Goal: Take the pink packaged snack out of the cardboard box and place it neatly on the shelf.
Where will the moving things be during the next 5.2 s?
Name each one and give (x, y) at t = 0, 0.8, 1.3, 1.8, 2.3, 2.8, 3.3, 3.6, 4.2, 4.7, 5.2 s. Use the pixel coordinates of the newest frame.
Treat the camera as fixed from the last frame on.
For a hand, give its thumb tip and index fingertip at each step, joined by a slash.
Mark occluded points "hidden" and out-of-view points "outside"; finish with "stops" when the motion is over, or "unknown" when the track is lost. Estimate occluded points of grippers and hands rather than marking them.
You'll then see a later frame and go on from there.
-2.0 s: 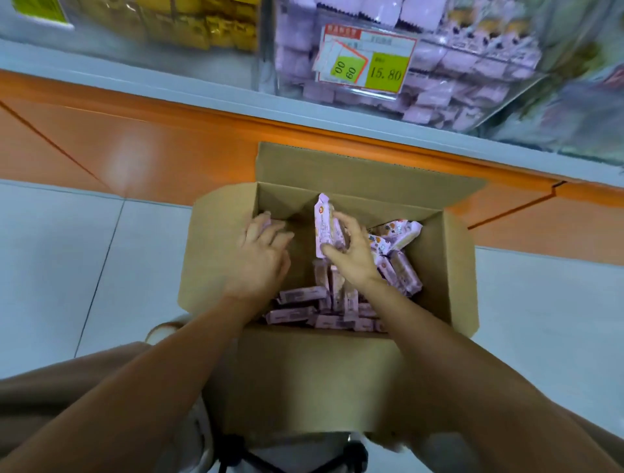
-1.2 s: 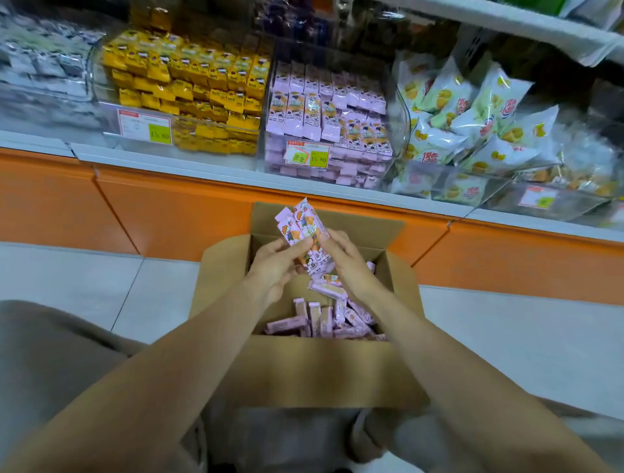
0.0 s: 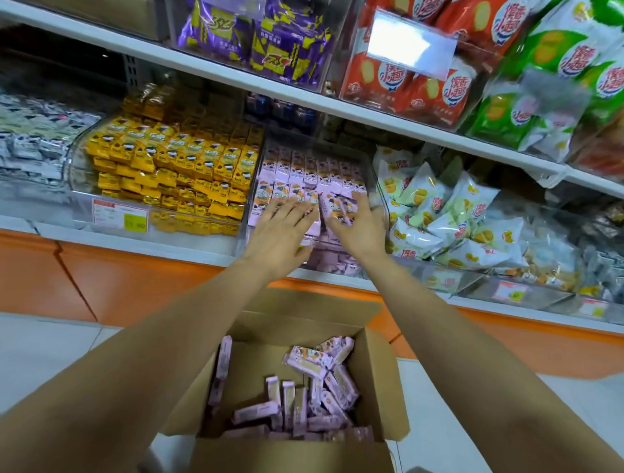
pair of pink snack packets: (294, 407) (294, 407) (294, 407) (287, 413) (282, 413) (287, 363) (294, 377) (307, 382) (308, 367) (317, 302) (386, 247)
left hand: (310, 243)/(314, 207) (241, 352)/(244, 334) (229, 377)/(233, 360) (229, 375)/(231, 361) (228, 376)/(232, 363) (294, 389)/(283, 361) (301, 405)/(286, 375) (306, 400)/(308, 384) (314, 394)/(311, 379) (331, 308)/(326, 306) (358, 253)/(352, 240)
right hand: (326, 214)/(349, 197) (285, 356)/(283, 343) (269, 399)/(277, 383) (283, 399)/(285, 392) (279, 399)/(284, 391) (292, 360)/(293, 356) (304, 364)/(306, 347) (311, 360)/(304, 341) (313, 345)/(313, 343) (310, 349)/(336, 300) (381, 262)/(396, 244)

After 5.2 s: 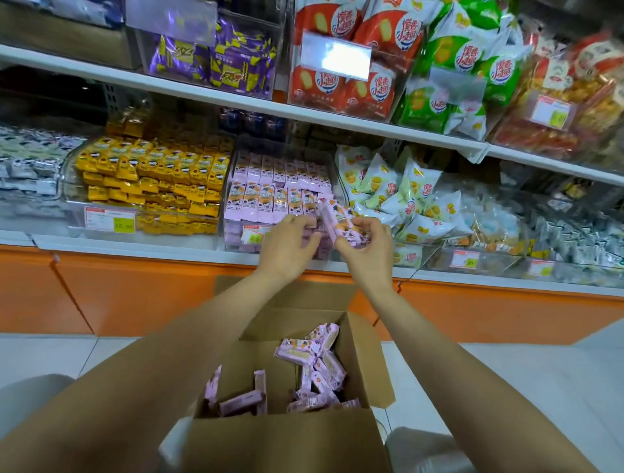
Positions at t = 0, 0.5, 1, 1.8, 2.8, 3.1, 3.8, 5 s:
pair of pink snack packets: (341, 223) (324, 208) (322, 207) (329, 213) stops
pair of pink snack packets: hidden hidden hidden (248, 382) (274, 382) (276, 369) (273, 338) (269, 347)
left hand: (318, 231)/(314, 222) (305, 239)/(310, 207) (304, 237)/(311, 205) (223, 346)/(220, 334) (260, 385)/(259, 385) (265, 383)/(261, 384) (265, 345)/(267, 346) (256, 335)/(253, 336)
right hand: (339, 236)/(350, 220) (316, 216)/(327, 205) (334, 233)/(324, 210) (269, 348)/(263, 338) (280, 388)/(279, 374) (286, 373)/(285, 363) (299, 342)/(295, 350) (293, 352)/(284, 341)

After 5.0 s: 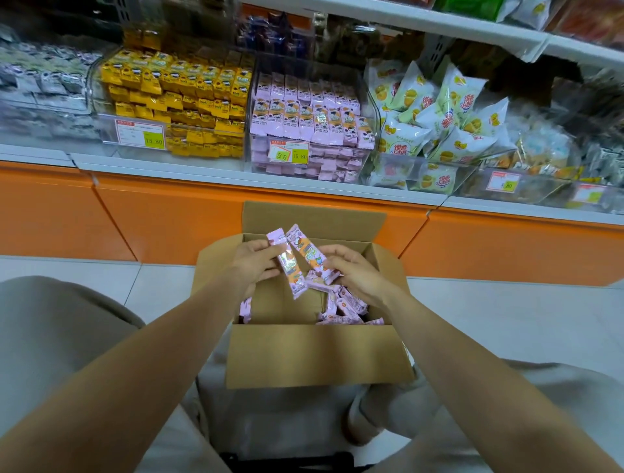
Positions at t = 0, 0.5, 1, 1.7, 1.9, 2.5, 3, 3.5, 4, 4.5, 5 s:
pair of pink snack packets: (299, 257) (315, 276) (313, 256) (303, 90) (288, 81) (271, 75) (270, 78) hidden hidden hidden hidden
pink snack packet: hidden hidden hidden hidden hidden hidden hidden hidden hidden (296, 273) (286, 284)
left hand: (286, 247)/(284, 249) (314, 263)/(309, 261) (317, 242)/(314, 239) (265, 102)/(258, 88) (262, 113)/(253, 89) (258, 120)/(251, 91) (252, 258)/(248, 246) (254, 277)/(252, 259) stops
right hand: (323, 264)/(313, 255) (318, 255)/(324, 240) (321, 235)/(323, 224) (302, 103)/(313, 80) (283, 83)/(298, 71) (269, 79)/(278, 66) (294, 241)/(290, 239) (316, 294)/(335, 269) (310, 313)/(325, 292) (303, 282)/(311, 274) (293, 284)/(301, 275)

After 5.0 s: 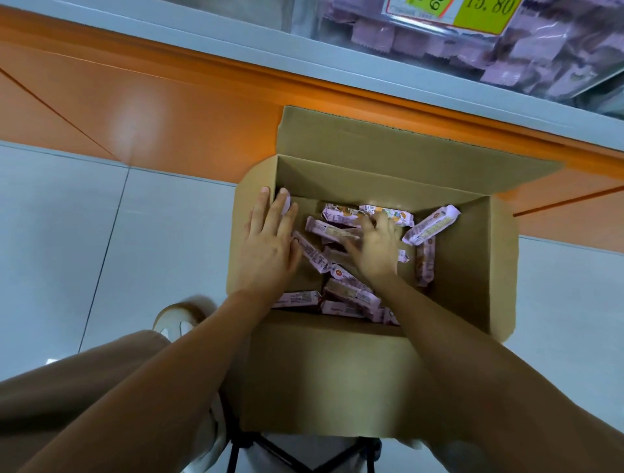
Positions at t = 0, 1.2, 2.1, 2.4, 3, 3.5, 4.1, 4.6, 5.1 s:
pink snack packet: (333, 232) (353, 229) (338, 251) (339, 243) (313, 247) (343, 236) (381, 278) (435, 316) (460, 285)
pink snack packet: hidden (352, 267) (352, 267) (352, 267) (340, 252) (366, 231) (419, 310) (497, 347) (610, 356)
left hand: (292, 236)/(289, 203) (345, 229)/(348, 231) (330, 263)/(332, 241) (329, 236)/(317, 231) (321, 250)/(312, 239) (348, 242)/(351, 235) (378, 289)/(392, 273) (468, 338)/(462, 304) (520, 291)/(503, 294)
right hand: (344, 236)/(358, 220) (364, 246)/(364, 237) (343, 236)/(349, 214) (358, 247)/(366, 246) (342, 264)/(344, 259) (370, 253)/(364, 249) (424, 272)/(433, 244) (495, 268)/(517, 232) (504, 350)/(578, 204)

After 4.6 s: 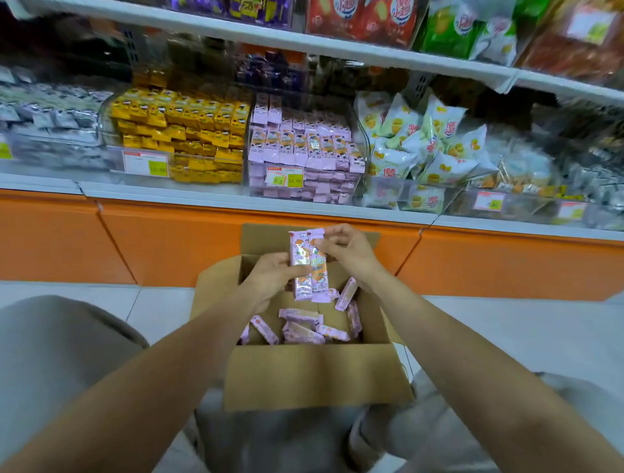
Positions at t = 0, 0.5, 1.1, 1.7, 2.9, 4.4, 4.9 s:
pink snack packet: (301, 265) (290, 236) (307, 143) (291, 106) hidden hidden hidden
pink snack packet: (319, 264) (309, 229) (320, 136) (301, 101) hidden hidden hidden
pink snack packet: hidden (303, 332) (303, 332) (303, 332) (295, 338) (301, 299) (299, 306)
left hand: (313, 269)/(313, 263) (309, 237)/(305, 238) (301, 143)/(302, 152) (275, 145)/(270, 137) (252, 305)/(251, 293) (300, 306)/(302, 305) (303, 312)/(300, 304)
right hand: (314, 243)/(322, 234) (304, 248)/(310, 212) (312, 156)/(322, 125) (286, 111)/(306, 122) (294, 352)/(296, 324) (306, 300)/(302, 296) (297, 296)/(298, 297)

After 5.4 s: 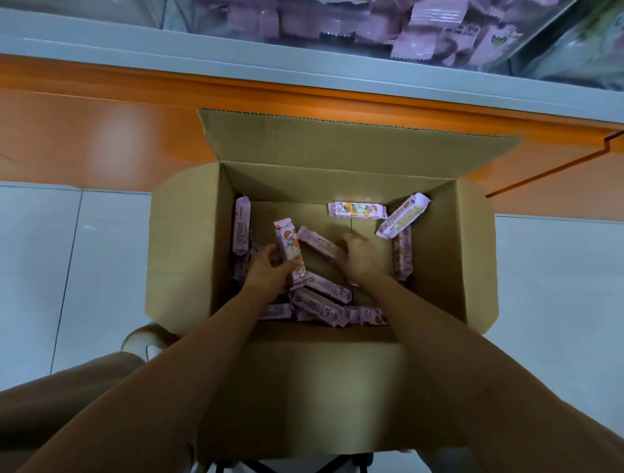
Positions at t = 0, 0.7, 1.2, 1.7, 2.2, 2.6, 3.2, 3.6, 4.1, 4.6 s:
pink snack packet: (290, 252) (295, 240) (331, 292) (291, 254) hidden outside outside outside hidden hidden
pink snack packet: (320, 244) (332, 229) (364, 303) (341, 246) hidden outside outside outside hidden hidden
pair of pink snack packets: (323, 296) (323, 296) (323, 296) (323, 296) (323, 296) (323, 296) (323, 296) (323, 296) (314, 297) (326, 271)
left hand: (298, 260)/(286, 247) (300, 253)/(296, 233) (339, 317)/(336, 287) (354, 310)/(335, 286) unknown
right hand: (332, 257)/(338, 245) (341, 249)/(336, 226) (356, 276)/(375, 261) (327, 388)/(390, 280) unknown

